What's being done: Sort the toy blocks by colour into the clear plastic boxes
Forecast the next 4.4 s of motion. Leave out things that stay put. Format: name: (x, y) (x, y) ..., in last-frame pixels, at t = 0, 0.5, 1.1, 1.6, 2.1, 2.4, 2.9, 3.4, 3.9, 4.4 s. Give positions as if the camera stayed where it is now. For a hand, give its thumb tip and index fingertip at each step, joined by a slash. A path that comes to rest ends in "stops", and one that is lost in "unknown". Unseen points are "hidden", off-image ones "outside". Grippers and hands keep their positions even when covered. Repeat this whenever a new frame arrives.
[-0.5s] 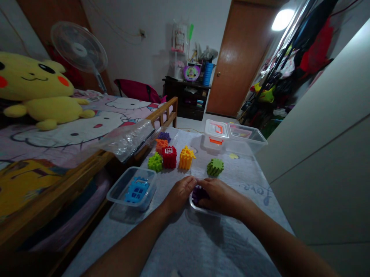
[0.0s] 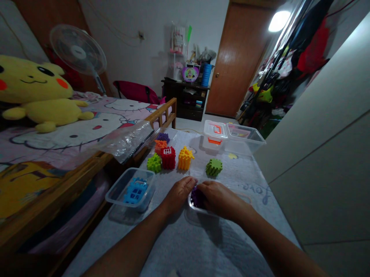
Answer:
purple toy blocks: (198, 199) (199, 198) (206, 199) stops
small clear lid with pink handle: hidden hidden hidden (237, 204) (253, 200) (210, 193) (204, 194) (207, 195) stops
left hand: (196, 180)/(199, 188) (196, 180)/(199, 188) (196, 183)/(199, 182) (199, 220)/(199, 174) (200, 216)/(198, 173) (188, 177)/(193, 173) (195, 181)/(194, 182) (197, 185)/(192, 181) (198, 192)/(193, 178) (198, 190)/(194, 177)
right hand: (205, 199)/(199, 197) (207, 202)/(202, 197) (226, 190)/(220, 184) (245, 220)/(239, 190) (248, 206)/(247, 180) (217, 214)/(213, 178) (206, 213)/(202, 181) (224, 193)/(230, 178) (220, 196)/(225, 179) (222, 195)/(226, 176)

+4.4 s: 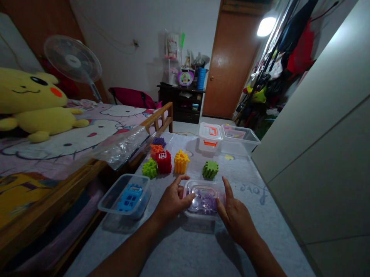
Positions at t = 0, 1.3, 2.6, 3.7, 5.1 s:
purple toy blocks: (203, 204) (203, 204) (184, 203) (159, 201) (158, 202)
small clear box with pink latches: (203, 207) (200, 203) (184, 204) (160, 203) (158, 205)
small clear lid with pink handle: (203, 198) (201, 196) (185, 197) (159, 197) (157, 198)
left hand: (194, 194)/(190, 180) (191, 186)/(190, 181) (188, 222)/(175, 187) (161, 239)/(171, 217) (208, 209)/(217, 202)
right hand: (218, 198)/(222, 178) (215, 193)/(208, 188) (200, 201)/(202, 179) (174, 202)/(171, 185) (217, 148)/(219, 147)

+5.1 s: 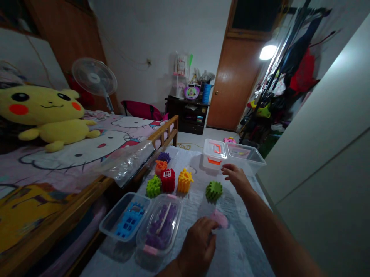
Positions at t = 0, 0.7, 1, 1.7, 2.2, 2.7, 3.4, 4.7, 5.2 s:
large clear box with orange latches: (214, 158) (212, 158) (211, 158) (222, 194) (243, 259) (239, 252) (233, 253) (237, 244) (240, 245)
large clear lid with orange handle: (216, 149) (212, 148) (211, 148) (223, 182) (244, 241) (239, 237) (233, 238) (248, 201) (246, 200)
left hand: (211, 238)/(221, 231) (211, 237)/(220, 231) (210, 237)/(219, 233) (216, 243)/(220, 237) (201, 238)/(204, 214) (197, 221)/(201, 212) (194, 221)/(198, 209) (203, 233)/(199, 211) outside/(207, 231)

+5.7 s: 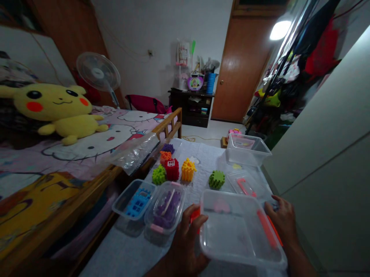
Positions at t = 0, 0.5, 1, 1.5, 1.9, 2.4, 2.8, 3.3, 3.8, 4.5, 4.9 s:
right hand: (267, 203)/(269, 197) (266, 203)/(267, 198) (266, 203)/(269, 197) (263, 201)/(267, 196) (264, 187)/(268, 181) (219, 191)/(212, 163) (217, 191)/(207, 171) (217, 191)/(208, 176) (217, 187)/(211, 173) (214, 190)/(208, 172) (211, 176)/(211, 171)

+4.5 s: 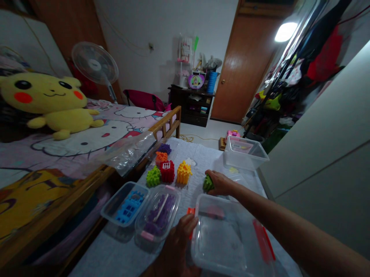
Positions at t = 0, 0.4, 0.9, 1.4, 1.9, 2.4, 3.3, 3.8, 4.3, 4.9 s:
stack of olive-green toy blocks: (209, 184) (210, 184) (211, 186) (226, 201) (212, 239) (208, 238) (207, 236) (206, 236) (207, 235) (208, 233)
right hand: (210, 195)/(205, 176) (207, 180)/(207, 174) (207, 190)/(206, 183) (230, 206)/(215, 189) (209, 244)/(203, 223) (211, 237)/(208, 213) (213, 257)/(207, 219) (210, 257)/(207, 217) (208, 262)/(205, 222) (204, 242)/(205, 213)

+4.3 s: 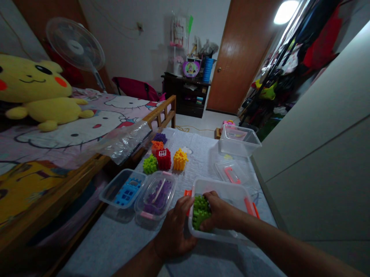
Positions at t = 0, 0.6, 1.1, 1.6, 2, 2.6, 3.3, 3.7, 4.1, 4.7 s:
right hand: (203, 234)/(201, 202) (199, 217)/(200, 194) (199, 222)/(202, 200) (199, 228)/(198, 206) (199, 211)/(199, 201) (207, 233)/(206, 194) (203, 207)/(205, 200) (203, 201)/(206, 199) (200, 210)/(200, 202) (206, 225)/(204, 199)

